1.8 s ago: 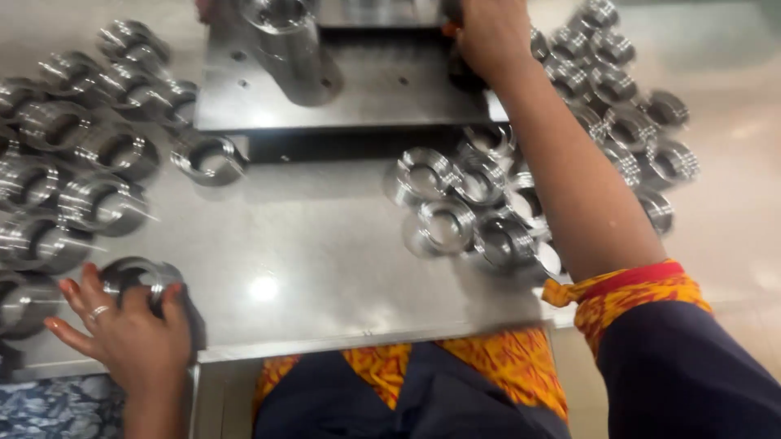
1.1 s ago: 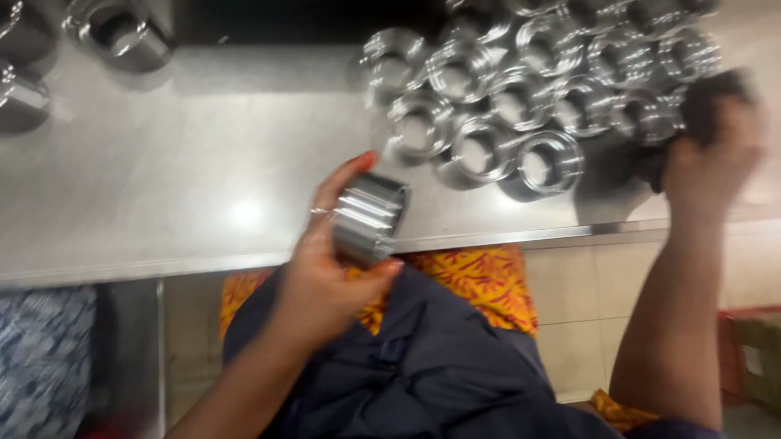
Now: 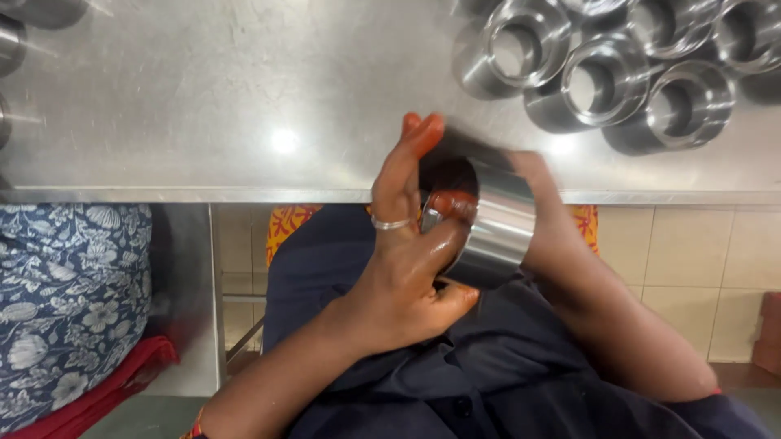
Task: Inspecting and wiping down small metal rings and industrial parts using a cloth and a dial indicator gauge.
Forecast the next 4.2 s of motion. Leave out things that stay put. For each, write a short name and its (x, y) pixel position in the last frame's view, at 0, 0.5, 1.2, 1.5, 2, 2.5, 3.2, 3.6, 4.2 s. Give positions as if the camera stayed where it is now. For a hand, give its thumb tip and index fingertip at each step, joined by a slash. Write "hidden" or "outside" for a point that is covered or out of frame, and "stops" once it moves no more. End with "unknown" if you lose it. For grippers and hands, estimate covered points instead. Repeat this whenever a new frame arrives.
dark cloth: (470, 152) (515, 166) (498, 174) (489, 193) (519, 95) outside outside outside (764, 133)
steel ring: (482, 222) (423, 204) (427, 177) (431, 220) (482, 41) outside outside outside outside
left hand: (472, 270)/(480, 243) (432, 237)/(446, 144) (385, 162)/(423, 137) (379, 169)/(422, 155) (389, 87)/(390, 38) outside outside outside outside/(216, 14)
right hand: (442, 199)/(437, 165) (459, 204)/(473, 172) (456, 214)/(477, 173) (458, 241)/(470, 194) (561, 128)/(570, 100) outside outside outside (740, 106)/outside

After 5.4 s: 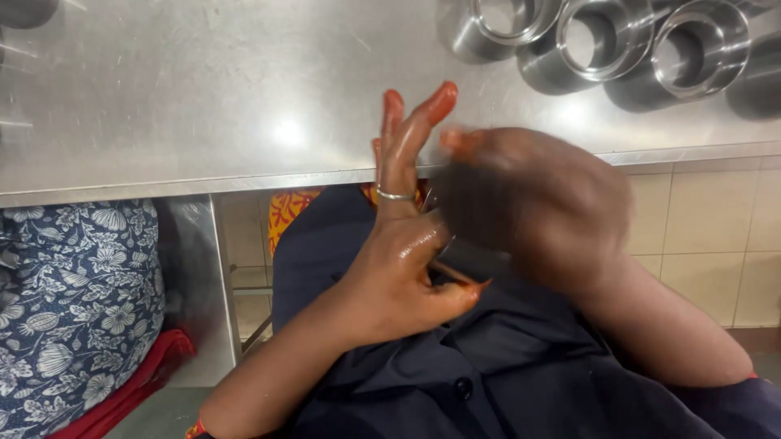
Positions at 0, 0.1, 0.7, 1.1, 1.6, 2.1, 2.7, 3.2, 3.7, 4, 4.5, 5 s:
dark cloth: (473, 210) (510, 130) (517, 194) (503, 210) (457, 214) (435, 194) outside outside outside outside outside outside
steel ring: (470, 250) (493, 223) (426, 149) (381, 157) (374, 174) (388, 170) outside outside outside outside outside outside
steel ring: outside outside outside outside outside outside outside outside (8, 122) outside outside outside
left hand: (474, 274)/(473, 251) (476, 264)/(466, 255) (468, 224)/(458, 122) (384, 168)/(426, 93) (327, 140)/(387, 114) (338, 149)/(393, 113) (28, 107)/outside outside (28, 131)/outside (16, 130)/outside (34, 144)/(14, 146) (16, 135)/outside
right hand: (444, 205)/(461, 151) (448, 193)/(469, 160) (495, 178)/(482, 175) (450, 241)/(480, 201) (438, 253)/(461, 204) (441, 222)/(438, 197) outside outside outside outside outside outside

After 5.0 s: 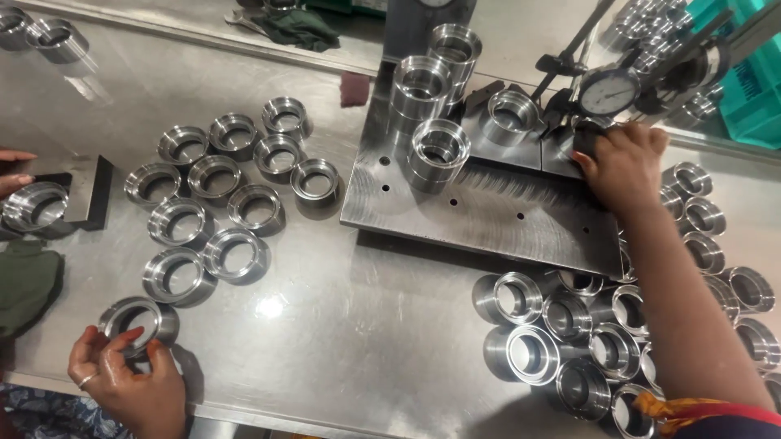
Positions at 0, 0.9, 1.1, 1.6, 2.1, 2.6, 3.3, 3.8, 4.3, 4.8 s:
dark cloth: (588, 139) (456, 315) (423, 358) (420, 338) (413, 341) (411, 334) (407, 323) (395, 347) hidden hidden
steel ring: (569, 140) (509, 270) (411, 350) (418, 322) (393, 305) stops
steel ring: (137, 326) (136, 337) (136, 337) (136, 337) (136, 337) (136, 337) (136, 337) (136, 337) (143, 316) (195, 266)
steel ring: (37, 207) (37, 207) (37, 207) (53, 220) (55, 220) (65, 214) (63, 214) (72, 228) (50, 231) (107, 255)
U-shaped steel snap gauge: (73, 185) (73, 185) (73, 185) (73, 185) (73, 185) (73, 185) (73, 185) (73, 185) (73, 185) (114, 224)
bunch of steel rings: (226, 193) (226, 193) (226, 193) (226, 193) (226, 193) (226, 193) (226, 193) (226, 193) (224, 179) (245, 176)
left hand: (152, 345)/(143, 342) (158, 323)/(140, 310) (98, 264)/(55, 245) (104, 240)/(67, 226) (118, 236)/(77, 225) (117, 236)/(86, 223) (127, 233)/(90, 227) (126, 245)/(94, 236) (95, 253)/(78, 231) (103, 230)/(69, 203)
right hand: (571, 159)/(594, 148) (524, 276)/(534, 260) (440, 364)/(446, 331) (426, 342)/(443, 322) (420, 343)/(440, 328) (420, 341)/(438, 323) (411, 333)/(431, 318) (422, 333)/(438, 309) (165, 315)/(149, 256) (217, 251)/(213, 230)

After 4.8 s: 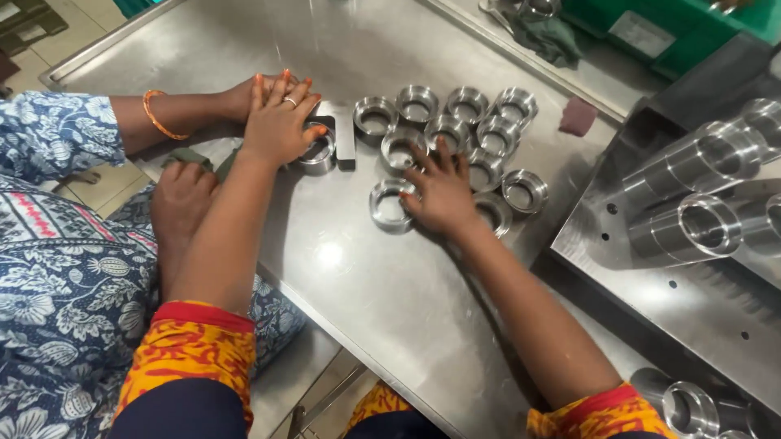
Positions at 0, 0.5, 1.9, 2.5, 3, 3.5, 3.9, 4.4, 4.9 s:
steel ring: (394, 204) (426, 147) (412, 151) stops
steel ring: (315, 151) (317, 158) (339, 211) (342, 219) (342, 220) (379, 259) (455, 274) (465, 292) (465, 292)
U-shaped steel snap gauge: (332, 128) (332, 128) (336, 186) (342, 193) (336, 200) (343, 211) (353, 227) stops
green cloth: (201, 162) (201, 162) (201, 162) (201, 162) (201, 162) (201, 162) (190, 153) (378, 302) (347, 298)
bunch of steel rings: (461, 146) (485, 123) (474, 150) stops
left hand: (324, 130)/(314, 95) (331, 138)/(317, 103) (347, 176)/(322, 163) (343, 172)/(321, 161) (343, 172)/(319, 160) (342, 169)/(318, 157) (251, 162)/(249, 158) (371, 207)/(370, 205) (280, 206)/(297, 208)
right hand: (401, 197)/(404, 177) (436, 136)/(451, 117) (325, 258)/(339, 222) (327, 256)/(344, 233) (319, 254)/(339, 227) (362, 286)/(374, 267) (433, 295)/(442, 272) (413, 272)/(406, 267) (424, 314)/(432, 312)

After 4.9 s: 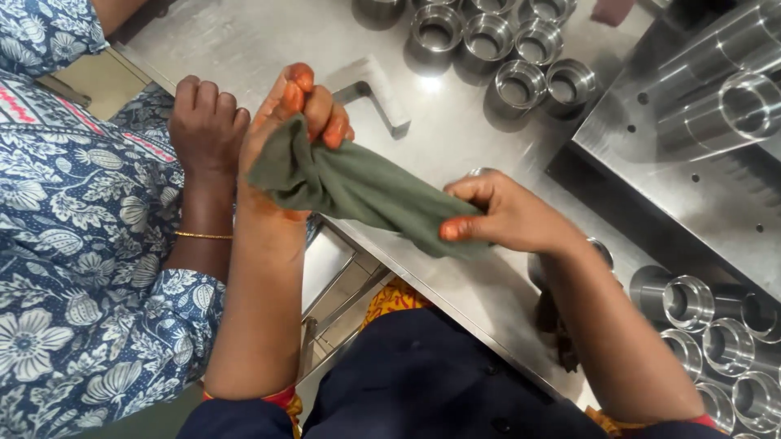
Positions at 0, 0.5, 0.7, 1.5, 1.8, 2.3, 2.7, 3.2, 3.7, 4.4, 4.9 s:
steel ring: (482, 177) (482, 177) (482, 177) (482, 177) (482, 177) (482, 177) (482, 177) (482, 177) (482, 177) (482, 177) (391, 144)
U-shaped steel snap gauge: (364, 85) (362, 83) (355, 86) (347, 85) (354, 81) (359, 72) (363, 71) (359, 79) (361, 71) stops
green cloth: (360, 185) (409, 178) (389, 182) (379, 152) (380, 134) (349, 172) (372, 176) (385, 131) (378, 128) (474, 284) (475, 273)
left hand: (288, 89)/(309, 96) (353, 173)/(313, 75) (350, 169)/(313, 79) (348, 166)/(320, 87) (354, 154)/(317, 89) (355, 144)/(310, 86) (356, 145)/(315, 88) (362, 150)/(319, 91) (356, 142)/(309, 88) (358, 149)/(321, 77) (361, 154)/(321, 66)
right hand: (444, 228)/(452, 228) (407, 185)/(388, 153) (370, 160)/(353, 140) (391, 142)/(392, 133) (389, 145)/(384, 136) (361, 130)/(345, 117) (399, 133)/(376, 135) (414, 152)/(411, 125) (367, 157)/(351, 114) (490, 277)/(481, 247) (390, 180)/(393, 164)

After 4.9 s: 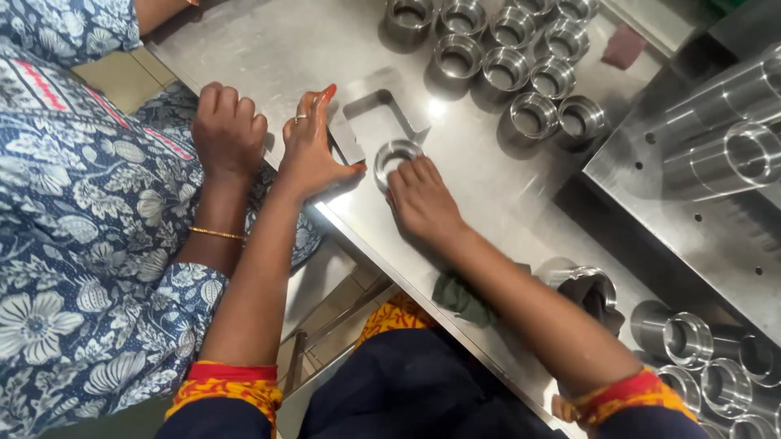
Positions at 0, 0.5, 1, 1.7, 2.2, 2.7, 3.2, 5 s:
steel ring: (398, 163) (378, 123) (397, 147) (439, 192) (465, 179) (493, 94) hidden hidden
U-shaped steel snap gauge: (369, 93) (375, 87) (384, 82) (440, 79) (491, 107) (491, 107) hidden hidden
left hand: (363, 170)/(331, 84) (358, 175)/(339, 92) (361, 166)/(337, 91) (381, 137)/(366, 81) (514, 157)/(492, 119) (532, 128)/(512, 78) (539, 100)/(533, 77) (497, 90)/(500, 66)
right hand: (390, 196)/(394, 182) (358, 185)/(373, 138) (380, 184)/(391, 166) (501, 356)/(512, 329) (529, 379)/(531, 363) (534, 393)/(536, 379) outside outside

